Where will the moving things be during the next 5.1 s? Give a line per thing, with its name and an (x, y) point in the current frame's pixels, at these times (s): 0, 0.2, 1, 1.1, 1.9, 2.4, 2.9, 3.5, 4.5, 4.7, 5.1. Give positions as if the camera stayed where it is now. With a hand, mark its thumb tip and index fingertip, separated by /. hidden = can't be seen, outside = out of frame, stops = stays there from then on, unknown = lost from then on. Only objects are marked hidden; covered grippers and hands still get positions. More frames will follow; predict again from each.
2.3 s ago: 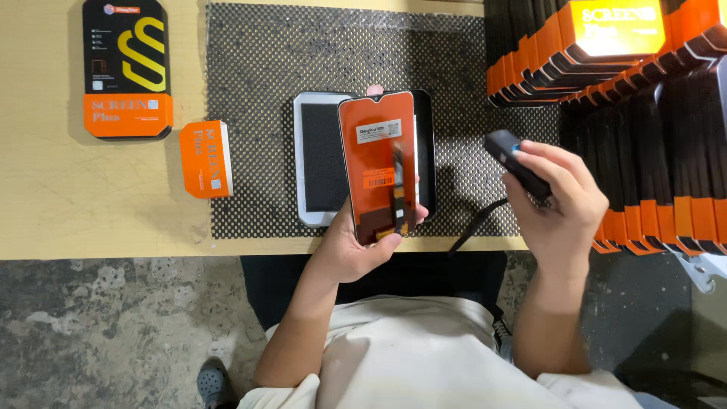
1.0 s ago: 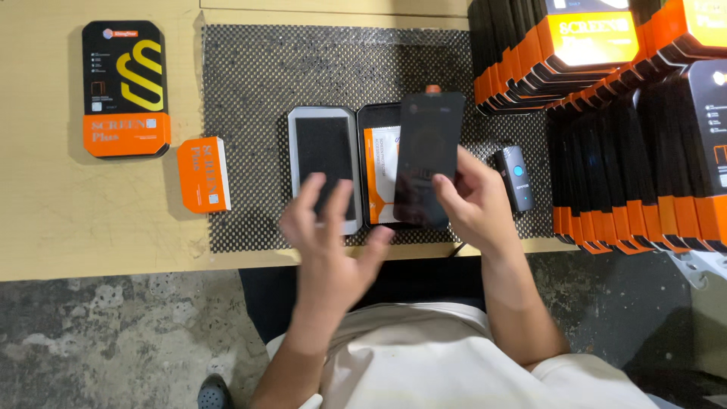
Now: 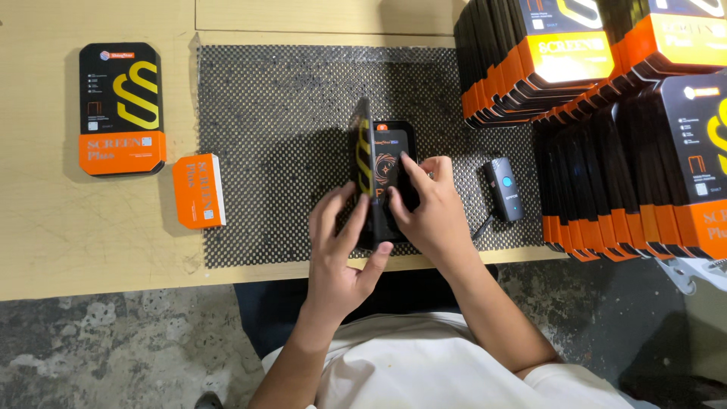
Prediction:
black screen tin with yellow logo: (375, 180) (389, 176) (387, 180) (387, 180) (422, 212) (436, 196) (450, 195) (441, 205) (625, 31) outside outside
orange cardboard sleeve: (199, 191) (199, 191) (199, 191) (199, 191) (197, 192) (301, 216) (379, 245) (392, 243) (608, 105) (580, 43) (556, 45)
left hand: (388, 245)/(367, 195) (417, 247)/(407, 195) (423, 250)/(411, 203) (422, 247)/(408, 204) (195, 232)/(186, 145) (319, 258)/(285, 163) (394, 279)/(379, 193) (411, 269)/(390, 189) (416, 244)/(419, 207) (402, 241)/(408, 228) (400, 242)/(405, 233)
right hand: (392, 191)/(401, 156) (441, 177)/(432, 145) (418, 199)/(412, 169) (413, 199)/(412, 168) (434, 199)/(433, 195) (458, 191)/(453, 182) (465, 209)/(470, 209) (449, 212)/(453, 214) (545, 99)/outside (544, 45)/outside (521, 40)/(586, 2)

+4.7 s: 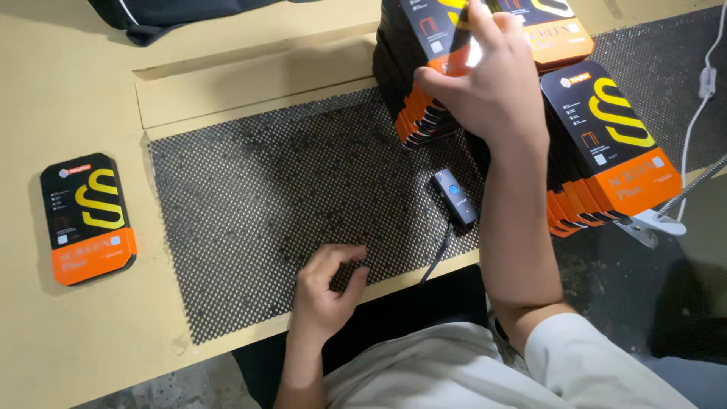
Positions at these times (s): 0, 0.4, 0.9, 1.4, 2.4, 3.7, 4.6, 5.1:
black screen tin with yellow logo: (445, 28) (432, 24) (408, 63) stops
orange cardboard sleeve: (454, 65) (445, 67) (471, 64) stops
black screen tin with yellow logo: (87, 218) (87, 218) (87, 218) (90, 222) (377, 237) (383, 225) (351, 211) (345, 211)
orange cardboard sleeve: (94, 257) (94, 257) (94, 257) (105, 259) (332, 268) (269, 265) (195, 257) (195, 257)
left hand: (364, 267)/(365, 254) (359, 269)/(363, 259) (181, 239)/(139, 227) (147, 252)/(33, 250) (356, 293)/(335, 223) (302, 293)/(276, 221) (391, 267)/(344, 217) (392, 259)/(346, 216)
right hand: (426, 73)/(456, 26) (414, 71)/(458, 28) (395, 196)/(393, 171) (369, 265)/(362, 261) (415, 229)/(425, 181) (424, 217)/(440, 176) (380, 196)/(378, 166) (376, 243)/(382, 194)

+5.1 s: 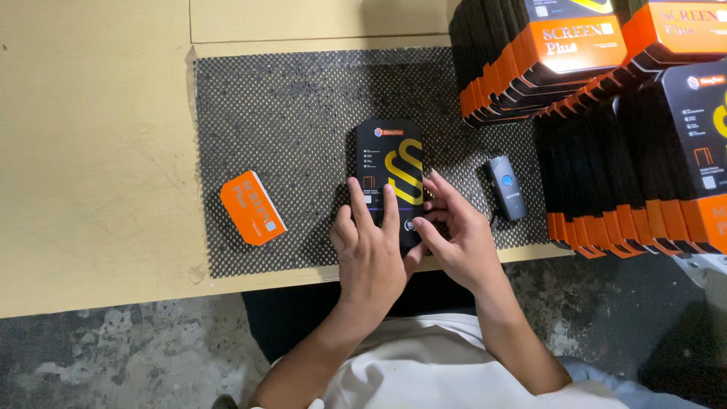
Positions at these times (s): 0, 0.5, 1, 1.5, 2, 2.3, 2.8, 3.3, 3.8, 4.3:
black screen tin with yellow logo: (389, 182) (388, 186) (379, 186) (353, 189) (347, 194) stops
orange-backed phone LCD screen: hidden hidden (386, 190) (386, 190) (386, 190) (386, 189) (387, 189) (417, 209) (407, 234) (416, 235)
left hand: (425, 243)/(388, 188) (426, 244)/(389, 191) (382, 238)/(346, 183) (326, 232)/(285, 197) (386, 254)/(377, 231) (395, 249)/(387, 236) (393, 251)/(390, 242) (393, 296)/(407, 272) (398, 293)/(402, 275) (418, 305)/(421, 291)
right hand: (414, 223)/(432, 172) (419, 222)/(431, 177) (426, 219)/(429, 177) (417, 226)/(427, 176) (416, 156)/(410, 153) (403, 142)/(405, 136) (411, 135)/(411, 118) (462, 151)/(451, 131) (432, 176)/(419, 163) (428, 200)/(426, 202)

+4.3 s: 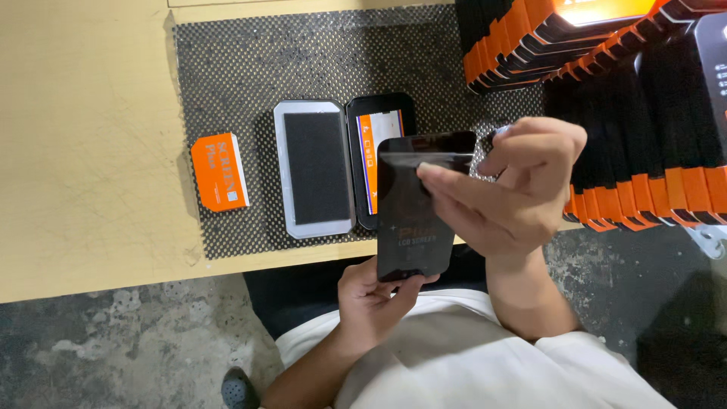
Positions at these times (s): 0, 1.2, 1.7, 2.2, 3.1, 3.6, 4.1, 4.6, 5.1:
orange-backed phone LCD screen: (419, 207) (369, 140) (362, 137) (356, 142) (384, 141) (385, 155) (388, 153) (417, 169) (415, 173)
left hand: (422, 279)/(425, 265) (388, 230)/(378, 233) (382, 214)/(367, 237) (391, 217)/(394, 235) (397, 224)/(378, 197) (398, 229)/(384, 207) (395, 230)/(382, 205) (404, 247)/(395, 225) (403, 247)/(399, 239)
right hand: (432, 167)/(430, 169) (397, 373)/(399, 384) (343, 357)/(338, 364) (284, 357)/(300, 345) (548, 294)/(541, 278) (568, 214)/(563, 215) (561, 224)/(559, 218) (499, 158)/(502, 148) (476, 127)/(478, 120)

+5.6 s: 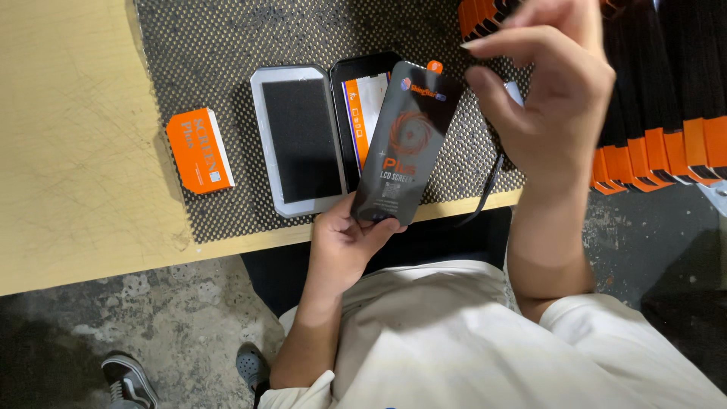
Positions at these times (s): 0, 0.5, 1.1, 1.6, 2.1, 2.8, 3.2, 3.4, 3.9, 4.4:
orange-backed phone LCD screen: (407, 144) (402, 143) (391, 147) (400, 144) (418, 142) (351, 136) (344, 122) (352, 121) (364, 131) (363, 132)
left hand: (395, 222)/(389, 201) (391, 224)/(384, 209) (387, 225)/(379, 208) (397, 225)/(385, 199) (411, 222)/(372, 178) (353, 196)/(384, 146) (321, 158)/(389, 125) (332, 160)/(390, 123) (341, 160)/(402, 127) (341, 154)/(393, 121)
right hand: (468, 64)/(475, 50) (405, 253)/(381, 205) (501, 98)/(493, 39) (410, 222)/(395, 179) (427, 199)/(416, 169) (397, 224)/(414, 162) (402, 232)/(401, 236) (411, 251)/(399, 251) (419, 244)/(400, 245) (423, 241)/(402, 239)

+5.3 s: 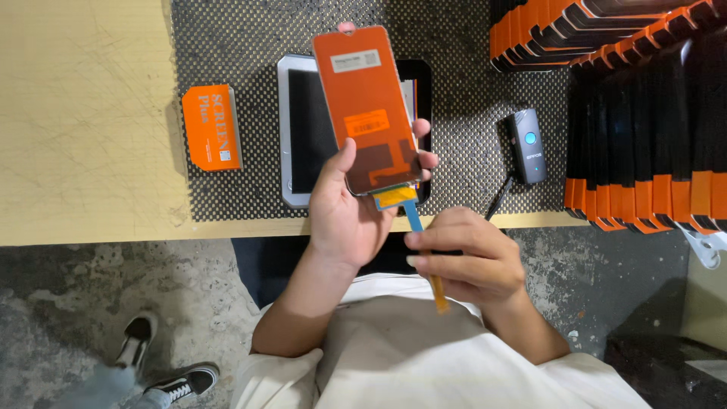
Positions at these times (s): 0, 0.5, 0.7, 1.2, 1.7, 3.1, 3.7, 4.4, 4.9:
black handheld barcode scanner: (527, 147) (527, 147) (527, 147) (527, 147) (531, 145) (471, 223) (531, 142) (532, 138) (540, 134)
orange-backed phone LCD screen: (367, 110) (386, 139) (383, 138) (381, 136) (383, 149) (388, 148) (387, 144) (385, 146) (436, 153)
left hand: (351, 142)/(404, 116) (422, 233)/(418, 173) (421, 223)/(423, 187) (421, 226)/(421, 174) (410, 235)/(425, 189) (405, 230)/(425, 177) (397, 214)/(420, 180) (397, 207)/(404, 164) (418, 221)/(402, 148)
right hand: (425, 271)/(414, 260) (425, 245)/(421, 212) (417, 245)/(417, 208) (455, 266)/(432, 221) (520, 162)/(528, 131) (469, 238)/(460, 216) (523, 147)/(533, 108) (513, 154)/(533, 115) (443, 224)/(454, 152)

